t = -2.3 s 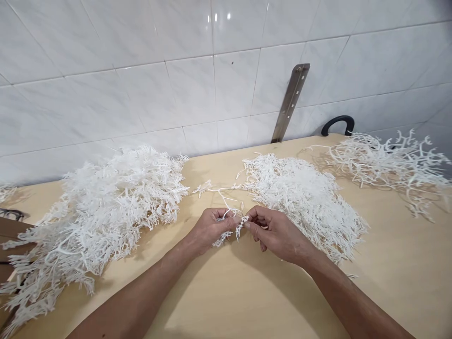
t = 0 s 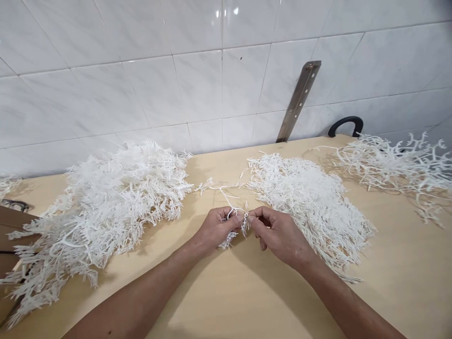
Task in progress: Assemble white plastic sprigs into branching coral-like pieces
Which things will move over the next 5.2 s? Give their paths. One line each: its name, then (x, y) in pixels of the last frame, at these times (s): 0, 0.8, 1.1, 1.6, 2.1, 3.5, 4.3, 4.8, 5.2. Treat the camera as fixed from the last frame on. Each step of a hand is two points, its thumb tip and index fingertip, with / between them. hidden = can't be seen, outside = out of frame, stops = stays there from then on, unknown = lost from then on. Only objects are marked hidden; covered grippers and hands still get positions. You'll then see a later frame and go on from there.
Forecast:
right hand: (249, 218)/(248, 225) (256, 214)/(253, 218) (284, 197)/(286, 201) (265, 208)/(259, 209) (249, 220)/(244, 221) (257, 217)/(255, 222) (281, 196)/(287, 204) (245, 218)/(242, 220) (245, 220)/(240, 222)

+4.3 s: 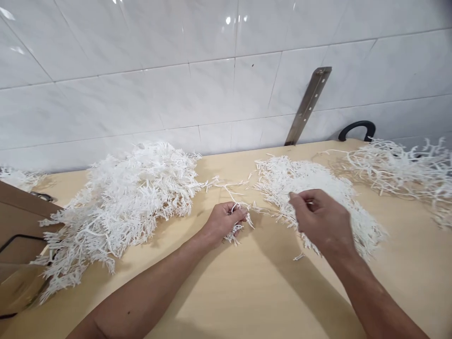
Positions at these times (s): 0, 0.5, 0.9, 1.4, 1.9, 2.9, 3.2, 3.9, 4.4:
right hand: (291, 195)/(296, 204) (254, 216)/(251, 218) (254, 218)/(249, 220) (252, 222)/(251, 228) (265, 216)/(266, 218) (250, 223)/(249, 228) stops

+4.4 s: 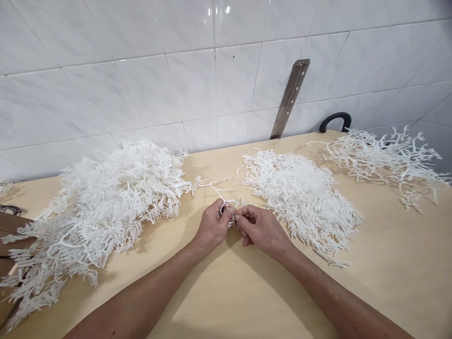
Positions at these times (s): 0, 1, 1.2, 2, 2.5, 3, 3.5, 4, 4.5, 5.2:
white plastic branching stem with sprigs: (222, 200) (220, 196) (219, 196) (222, 198) (221, 198) (218, 197) (221, 194) (231, 196) stops
left hand: (234, 207)/(229, 216) (235, 202)/(228, 212) (234, 202)/(226, 210) (239, 204)/(232, 213) (237, 204)/(229, 212) (235, 200)/(227, 209) (228, 196)/(229, 201) (237, 202)/(239, 194) (235, 207)/(233, 207) (240, 219)/(244, 220)
right hand: (237, 219)/(237, 222) (309, 189)/(305, 183) (302, 187)/(300, 186) (242, 218)/(239, 219) (241, 216)/(239, 219) (230, 231)/(230, 236) (290, 189)/(288, 186) (238, 212)/(238, 218) (245, 202)/(248, 214) (246, 203)/(246, 206)

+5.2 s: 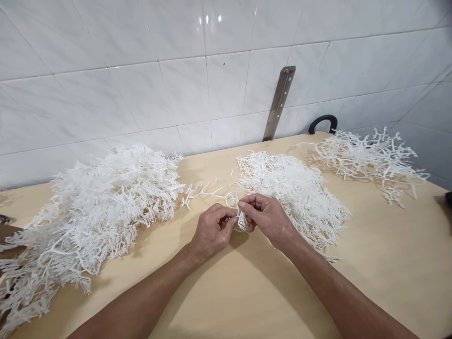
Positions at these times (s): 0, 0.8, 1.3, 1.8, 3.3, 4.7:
left hand: (234, 219)/(238, 220) (239, 213)/(234, 220) (240, 210)/(234, 218) (236, 209)/(230, 217) (239, 211)/(232, 221) (242, 213)/(234, 223)
right hand: (239, 203)/(240, 207) (239, 209)/(239, 212) (240, 211)/(238, 207) (239, 214)/(239, 213) (239, 208)/(242, 219) (252, 202)/(249, 205)

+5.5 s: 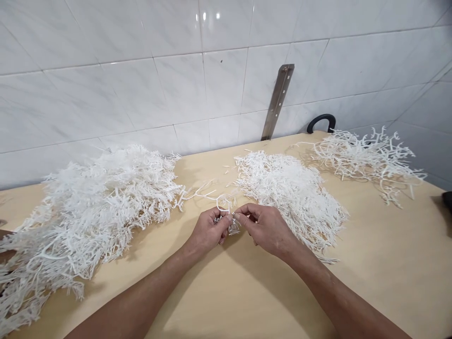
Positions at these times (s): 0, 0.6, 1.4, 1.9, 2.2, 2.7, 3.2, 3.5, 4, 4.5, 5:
left hand: (236, 214)/(229, 224) (239, 218)/(231, 226) (235, 212)/(228, 222) (231, 214)/(226, 222) (233, 214)/(228, 223) (232, 209)/(226, 218) (232, 209)/(226, 219) (232, 210)/(226, 220) (231, 212)/(226, 219) (230, 208)/(224, 218) (229, 205)/(224, 217)
right hand: (238, 215)/(233, 219) (255, 205)/(253, 210) (237, 216)/(232, 220) (236, 220)/(235, 225) (256, 202)/(255, 205) (235, 214)/(231, 216) (236, 218)/(233, 222) (236, 218)/(233, 221) (238, 219)/(237, 224) (273, 193)/(272, 191) (230, 219)/(228, 219)

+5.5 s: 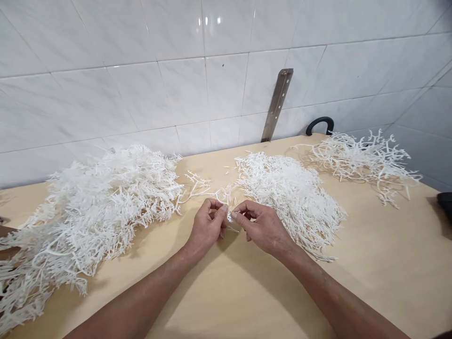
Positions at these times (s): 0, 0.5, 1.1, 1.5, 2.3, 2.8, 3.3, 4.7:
left hand: (229, 205)/(223, 210) (224, 199)/(222, 214) (232, 209)/(226, 220) (231, 204)/(226, 220) (233, 204)/(225, 221) (227, 201)/(220, 217) (232, 204)/(223, 220) (234, 206)/(227, 222)
right hand: (235, 214)/(234, 219) (237, 207)/(238, 212) (233, 215)/(232, 220) (234, 217)/(232, 218) (235, 215)/(233, 222) (230, 222)/(229, 227) (242, 210)/(238, 210) (228, 220)/(233, 225)

